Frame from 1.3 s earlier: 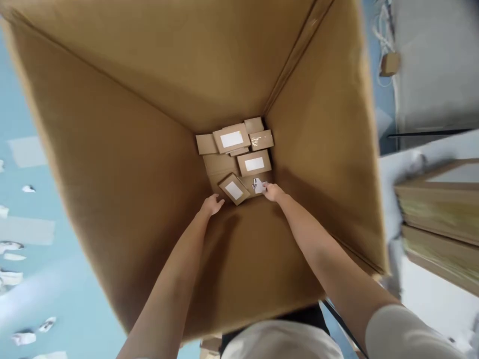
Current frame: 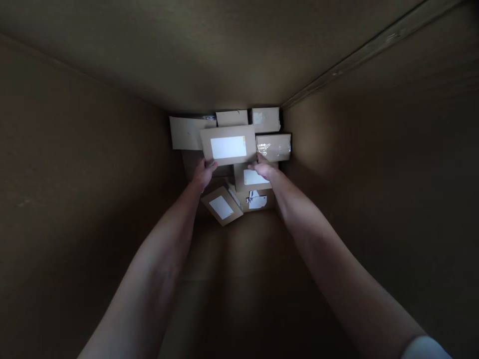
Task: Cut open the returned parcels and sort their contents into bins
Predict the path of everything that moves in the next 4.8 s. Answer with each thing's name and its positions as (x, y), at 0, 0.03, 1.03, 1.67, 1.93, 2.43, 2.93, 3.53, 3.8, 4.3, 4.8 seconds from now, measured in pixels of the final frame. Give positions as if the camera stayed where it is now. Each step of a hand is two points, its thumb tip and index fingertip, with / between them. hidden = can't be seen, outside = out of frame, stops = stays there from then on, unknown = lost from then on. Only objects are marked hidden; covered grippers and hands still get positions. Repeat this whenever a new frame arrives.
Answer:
flat taped cardboard parcel with white labels: (228, 147) (228, 148) hidden hidden hidden hidden hidden hidden hidden hidden outside
left hand: (217, 163)/(213, 158) (217, 165)/(213, 159) outside/(173, 319) unknown

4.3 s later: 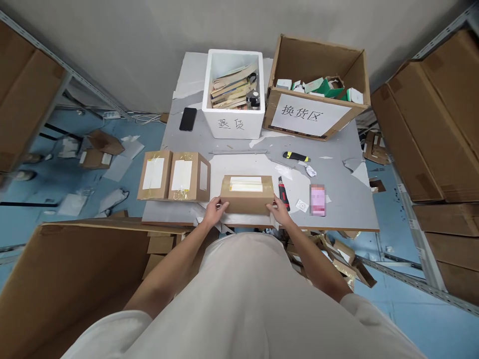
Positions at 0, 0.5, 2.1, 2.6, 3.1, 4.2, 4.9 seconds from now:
red and black utility knife: (284, 193) (284, 193) (284, 193) (284, 193) (284, 193) (284, 193) (278, 172)
right hand: (266, 205)/(267, 194) (273, 197)/(271, 193) (273, 202)/(272, 191) (269, 198)/(266, 196) (271, 203)/(269, 196) (278, 190)/(273, 191) (277, 184)/(277, 167)

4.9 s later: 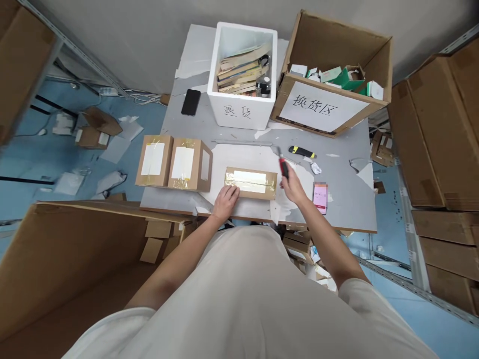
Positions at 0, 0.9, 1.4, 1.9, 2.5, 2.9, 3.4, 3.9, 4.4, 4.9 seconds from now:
red and black utility knife: (284, 168) (253, 183) (294, 193) (295, 195) (290, 196) (290, 201) (300, 207) (282, 167) (279, 158) (276, 204)
left hand: (238, 199)/(242, 190) (237, 196)/(241, 188) (238, 195)/(243, 188) (252, 200)/(251, 173) (253, 198)/(253, 171) (253, 196)/(253, 169) (254, 194)/(253, 168) (233, 185)/(232, 184) (236, 187)/(236, 191) (251, 162)/(249, 155)
right hand: (282, 180)/(283, 162) (263, 185)/(248, 181) (313, 198)/(289, 190) (297, 203)/(296, 191) (292, 202)/(291, 190) (291, 209)/(287, 196) (301, 214)/(301, 203) (280, 165)/(282, 165) (276, 159)/(279, 157) (278, 204)/(278, 202)

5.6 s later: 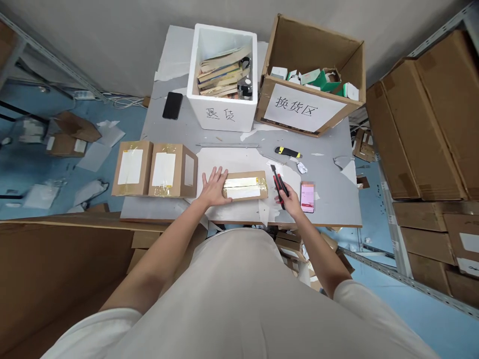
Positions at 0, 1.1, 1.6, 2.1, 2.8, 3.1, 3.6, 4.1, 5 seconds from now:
flat taped cardboard parcel with white labels: (242, 186) (243, 187) (243, 189) (240, 188) (238, 187) (238, 188) (238, 195) (239, 178) (237, 179)
red and black utility knife: (279, 185) (282, 202) (290, 198) (274, 186) (271, 190) (267, 197) (270, 184) (268, 164) (233, 177)
left hand: (231, 201)/(227, 171) (235, 203)/(230, 171) (235, 204)/(225, 169) (223, 200)/(219, 187) (212, 194)/(214, 189) (217, 208)/(216, 199) (213, 197)/(212, 199) (230, 192)/(232, 186) (225, 198)/(233, 190)
right hand: (279, 191)/(279, 181) (283, 214)/(278, 199) (285, 209)/(288, 202) (265, 197)/(272, 191) (265, 200)/(268, 195) (259, 209)/(266, 204) (262, 194)/(269, 195) (264, 171)/(269, 173) (239, 182)/(228, 175)

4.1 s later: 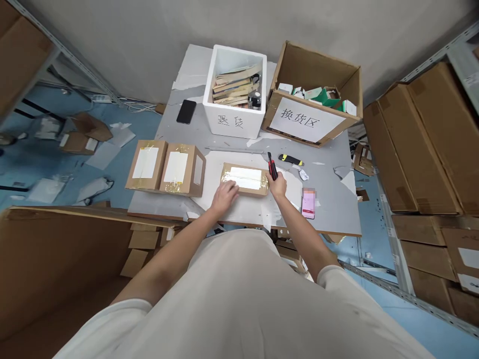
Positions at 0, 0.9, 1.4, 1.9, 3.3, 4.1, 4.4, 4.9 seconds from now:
red and black utility knife: (272, 169) (240, 177) (282, 187) (285, 190) (280, 205) (274, 178) (268, 160) (269, 200)
left hand: (236, 192)/(238, 187) (230, 197)/(238, 190) (230, 196)/(239, 190) (243, 197)/(243, 181) (243, 195)/(243, 167) unknown
right hand: (268, 175)/(273, 176) (245, 183)/(235, 176) (296, 189)/(278, 184) (289, 199)/(289, 187) (281, 207)/(277, 197) (274, 178)/(274, 180) (267, 161)/(268, 161) (269, 200)/(268, 200)

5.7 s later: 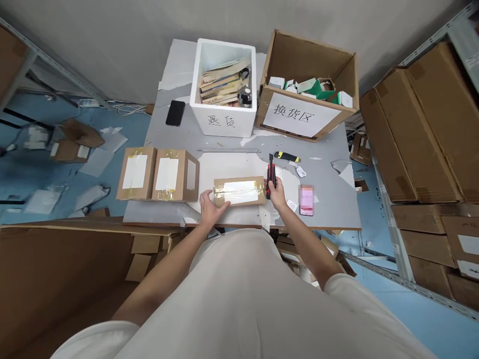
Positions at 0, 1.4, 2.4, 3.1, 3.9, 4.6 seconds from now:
red and black utility knife: (271, 176) (275, 196) (279, 213) (269, 238) (273, 194) (274, 209)
left hand: (227, 203)/(214, 190) (241, 207)/(233, 177) (238, 208)/(234, 179) (242, 202)/(233, 175) (228, 206)/(235, 197) (230, 208)/(232, 196)
right hand: (270, 181)/(270, 176) (277, 200)/(277, 189) (280, 217)/(277, 204) (276, 240)/(272, 227) (272, 201)/(276, 191) (255, 171)/(257, 164)

